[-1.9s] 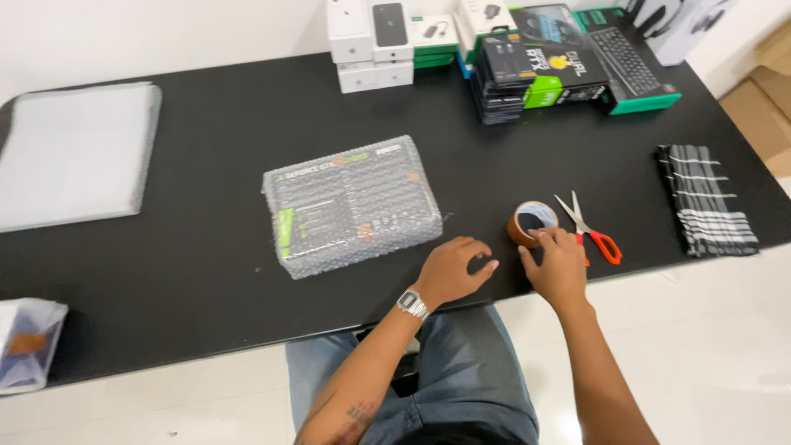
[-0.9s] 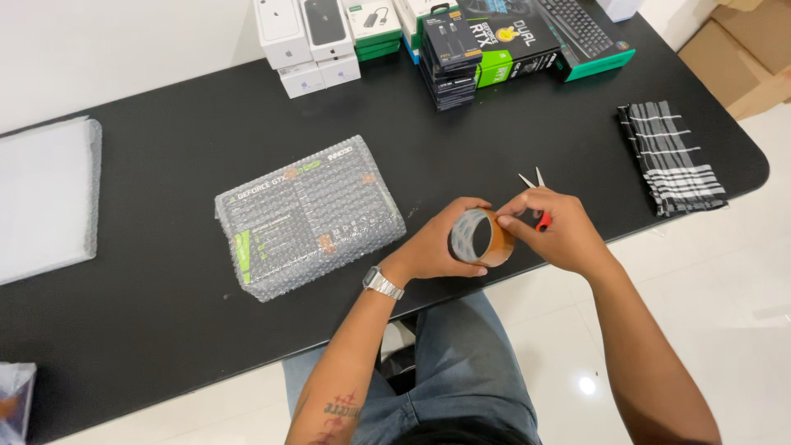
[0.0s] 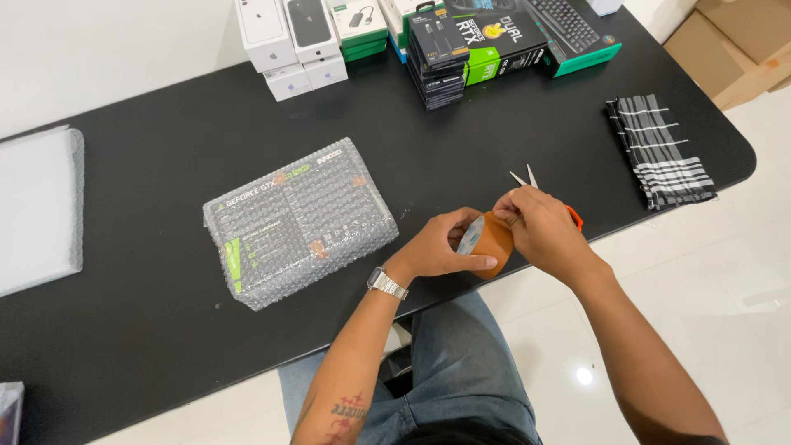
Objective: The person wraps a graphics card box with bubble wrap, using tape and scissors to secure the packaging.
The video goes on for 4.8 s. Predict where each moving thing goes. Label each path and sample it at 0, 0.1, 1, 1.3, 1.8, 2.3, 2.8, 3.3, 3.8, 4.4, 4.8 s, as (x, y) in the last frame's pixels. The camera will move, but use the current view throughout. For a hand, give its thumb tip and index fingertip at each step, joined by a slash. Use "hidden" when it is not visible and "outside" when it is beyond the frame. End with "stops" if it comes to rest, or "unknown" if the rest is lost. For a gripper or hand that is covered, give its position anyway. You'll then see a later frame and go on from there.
brown packing tape roll: (486, 244) (485, 244) (496, 239) (495, 243) (504, 241) (498, 238) (484, 229) (480, 258) (473, 266) (454, 262) (457, 261)
red-handled scissors: (540, 201) (540, 201) (540, 201) (540, 201) (540, 201) (543, 203) (566, 219) (526, 205) (524, 194) (532, 257) (514, 260)
left hand: (499, 271)/(491, 226) (498, 268)/(490, 230) (512, 257)/(515, 196) (506, 258)/(510, 188) (517, 256)/(523, 200) (511, 259)/(513, 192) (497, 259)/(502, 193) (497, 286)/(512, 214) (487, 298)/(504, 222) (465, 286)/(478, 212) (472, 289)/(485, 211)
right hand: (498, 211)/(503, 216) (498, 211)/(503, 216) (522, 208)/(517, 140) (522, 208)/(517, 149) (530, 208)/(523, 160) (539, 233)/(565, 205) (584, 250)/(568, 223) (506, 237)/(523, 204) (514, 236)/(514, 200) (539, 302)/(521, 270) (513, 305)/(508, 271)

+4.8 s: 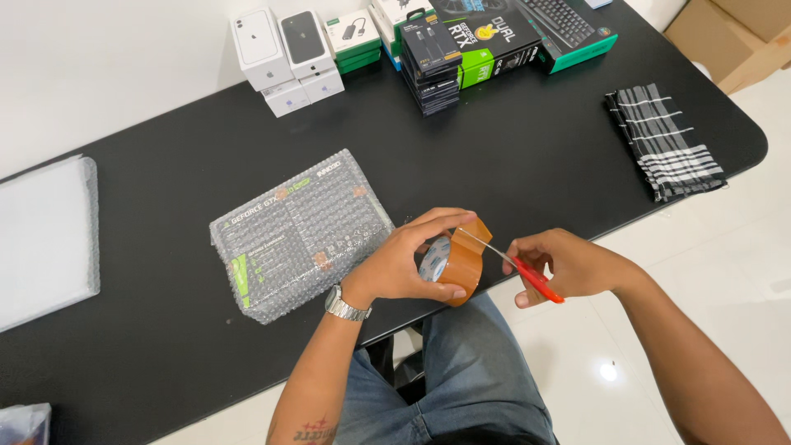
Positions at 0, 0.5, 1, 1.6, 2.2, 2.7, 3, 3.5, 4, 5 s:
brown packing tape roll: (451, 268) (455, 271) (459, 272) (486, 262) (465, 253) (469, 218) stops
red-handled scissors: (514, 262) (520, 263) (527, 261) (544, 256) (554, 250) (562, 223) (557, 222) (553, 227) (535, 201) (528, 205)
small cut strip of brown tape: hidden hidden (490, 231) (510, 224) (523, 222) (536, 197) (526, 199) (524, 189) (505, 171) (445, 186)
left hand: (467, 296)/(477, 217) (466, 303)/(478, 220) (470, 302)/(483, 224) (499, 285)/(511, 208) (485, 276)/(485, 206) (503, 192)/(491, 171) (524, 208)/(526, 185) (519, 182)/(524, 180) (498, 166)/(504, 165) (444, 187)/(449, 177)
right hand: (514, 308)/(508, 273) (521, 306)/(510, 270) (531, 302)/(521, 272) (545, 299)/(532, 272) (557, 304)/(543, 261) (559, 275)/(569, 227) (576, 269)/(563, 225) (578, 266)/(563, 230) (535, 229)/(555, 208) (458, 183)/(456, 175)

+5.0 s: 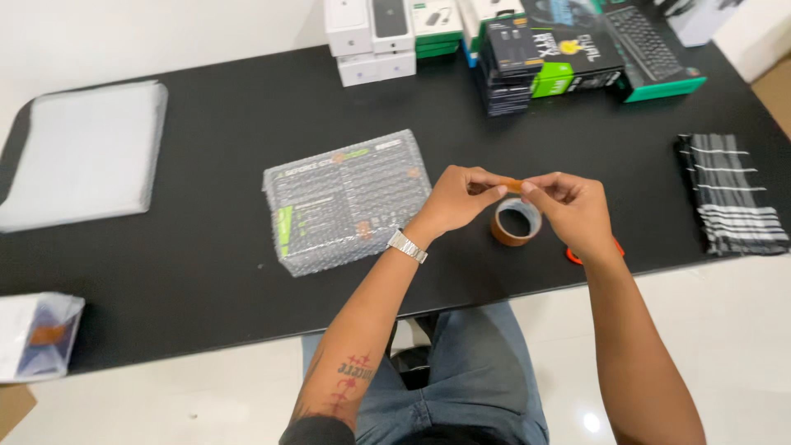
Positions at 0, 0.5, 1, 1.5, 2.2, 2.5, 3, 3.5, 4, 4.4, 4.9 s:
brown packing tape roll: (515, 221) (515, 221) (515, 221) (515, 221) (515, 221) (515, 221) (515, 221) (513, 228) (545, 227) (542, 217) (549, 247)
small cut strip of brown tape: (513, 185) (416, 182) (418, 167) (415, 165) (415, 174) stops
left hand: (508, 187)/(513, 180) (410, 200)/(408, 178) (414, 196)/(412, 179) (417, 197)/(410, 175) (414, 202)/(415, 177) (414, 204)/(414, 179) (414, 205)/(414, 181) (479, 191)/(477, 169) (549, 248)/(562, 190) (571, 255)/(536, 169) (545, 273)/(551, 253)
right hand: (522, 187)/(520, 179) (434, 183)/(432, 176) (425, 169)/(430, 167) (416, 177)/(421, 171) (420, 183)/(416, 172) (417, 190)/(422, 174) (434, 195)/(428, 188) (527, 234)/(544, 236) (563, 218)/(562, 198) (579, 215)/(570, 207) (569, 206)/(551, 227)

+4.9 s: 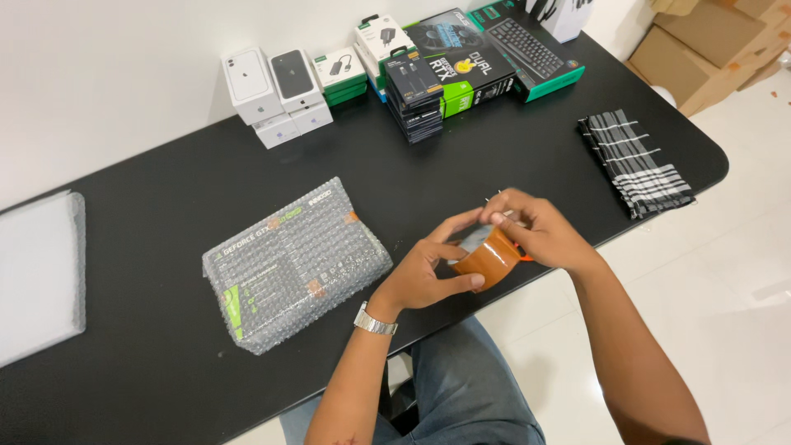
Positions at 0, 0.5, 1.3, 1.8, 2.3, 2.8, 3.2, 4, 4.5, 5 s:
brown packing tape roll: (487, 257) (480, 253) (484, 260) (474, 263) (482, 268) (484, 277) (482, 281) (429, 279) (422, 284) (425, 290)
red-handled scissors: (517, 226) (517, 226) (517, 226) (517, 226) (517, 226) (517, 226) (517, 226) (514, 247) (486, 295) (480, 292)
left hand: (488, 285)/(490, 263) (497, 277)/(478, 205) (499, 282)/(482, 235) (490, 267)/(479, 243) (491, 278)/(488, 244) (494, 295)/(502, 234) (489, 304)/(495, 240) (436, 302)/(450, 233) (432, 307)/(444, 239) (432, 313)/(448, 245)
right hand: (494, 214)/(486, 237) (491, 226)/(489, 218) (492, 237)/(493, 235) (487, 228)/(492, 230) (501, 229)/(499, 231) (504, 244)/(497, 239) (514, 241)/(508, 230) (528, 271)/(519, 246) (498, 347)/(478, 312) (483, 339)/(473, 305)

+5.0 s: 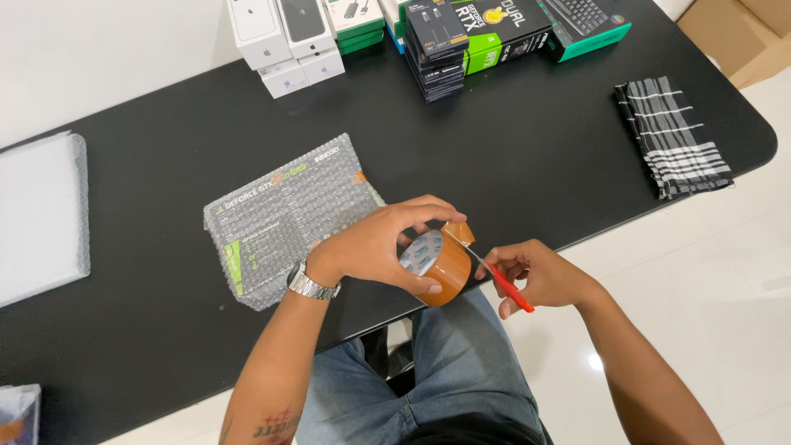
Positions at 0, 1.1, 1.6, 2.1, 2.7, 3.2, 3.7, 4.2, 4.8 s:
brown packing tape roll: (435, 267) (445, 267) (499, 207) (502, 198) stops
red-handled scissors: (492, 271) (514, 248) (556, 197) stops
small cut strip of brown tape: hidden (482, 219) (523, 168) (544, 169) (440, 195) (360, 245) (340, 277) (335, 278) (330, 267)
left hand: (441, 292)/(463, 220) (455, 291)/(480, 209) (515, 230)/(526, 170) (541, 221)/(538, 167) (439, 203)/(438, 190) (346, 246)/(346, 226) (326, 268)/(327, 245) (322, 263)/(325, 238) (326, 261)/(326, 238)
right hand: (490, 319)/(483, 283) (505, 291)/(506, 267) (551, 222)/(570, 210) (551, 221)/(569, 196) (443, 204)/(444, 204) (358, 255)/(361, 244) (345, 286)/(350, 274) (333, 295)/(345, 277) (328, 272)/(335, 271)

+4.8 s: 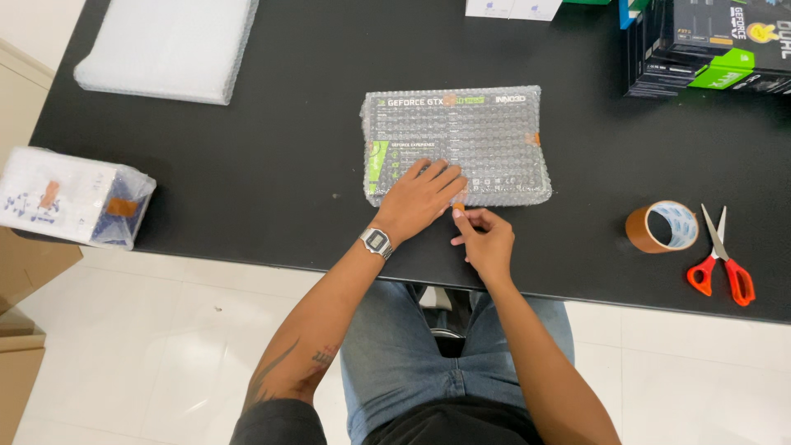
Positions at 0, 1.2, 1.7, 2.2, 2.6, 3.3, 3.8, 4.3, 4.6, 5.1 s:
bubble-wrapped graphics card box: (456, 147) (456, 147) (456, 147) (456, 147) (456, 147) (456, 147) (455, 153) (458, 144) (466, 135) (467, 135)
small cut strip of brown tape: (534, 138) (534, 138) (534, 138) (534, 138) (534, 138) (534, 138) (539, 145) (544, 126) (547, 112) (547, 111)
small cut strip of brown tape: (459, 209) (457, 209) (458, 208) (455, 208) (455, 208) (457, 209) (459, 211) (464, 196) (468, 183) (468, 181)
left hand: (450, 201)/(464, 179) (454, 205)/(469, 176) (475, 199)/(478, 153) (456, 149)/(451, 115) unknown
right hand: (455, 213)/(459, 215) (455, 215)/(461, 211) (459, 212)/(463, 211) (455, 213)/(464, 213) (453, 213)/(462, 215) (455, 216)/(469, 223) (482, 205)/(507, 174) (500, 187)/(502, 154) (488, 183)/(486, 183) (464, 185)/(487, 174)

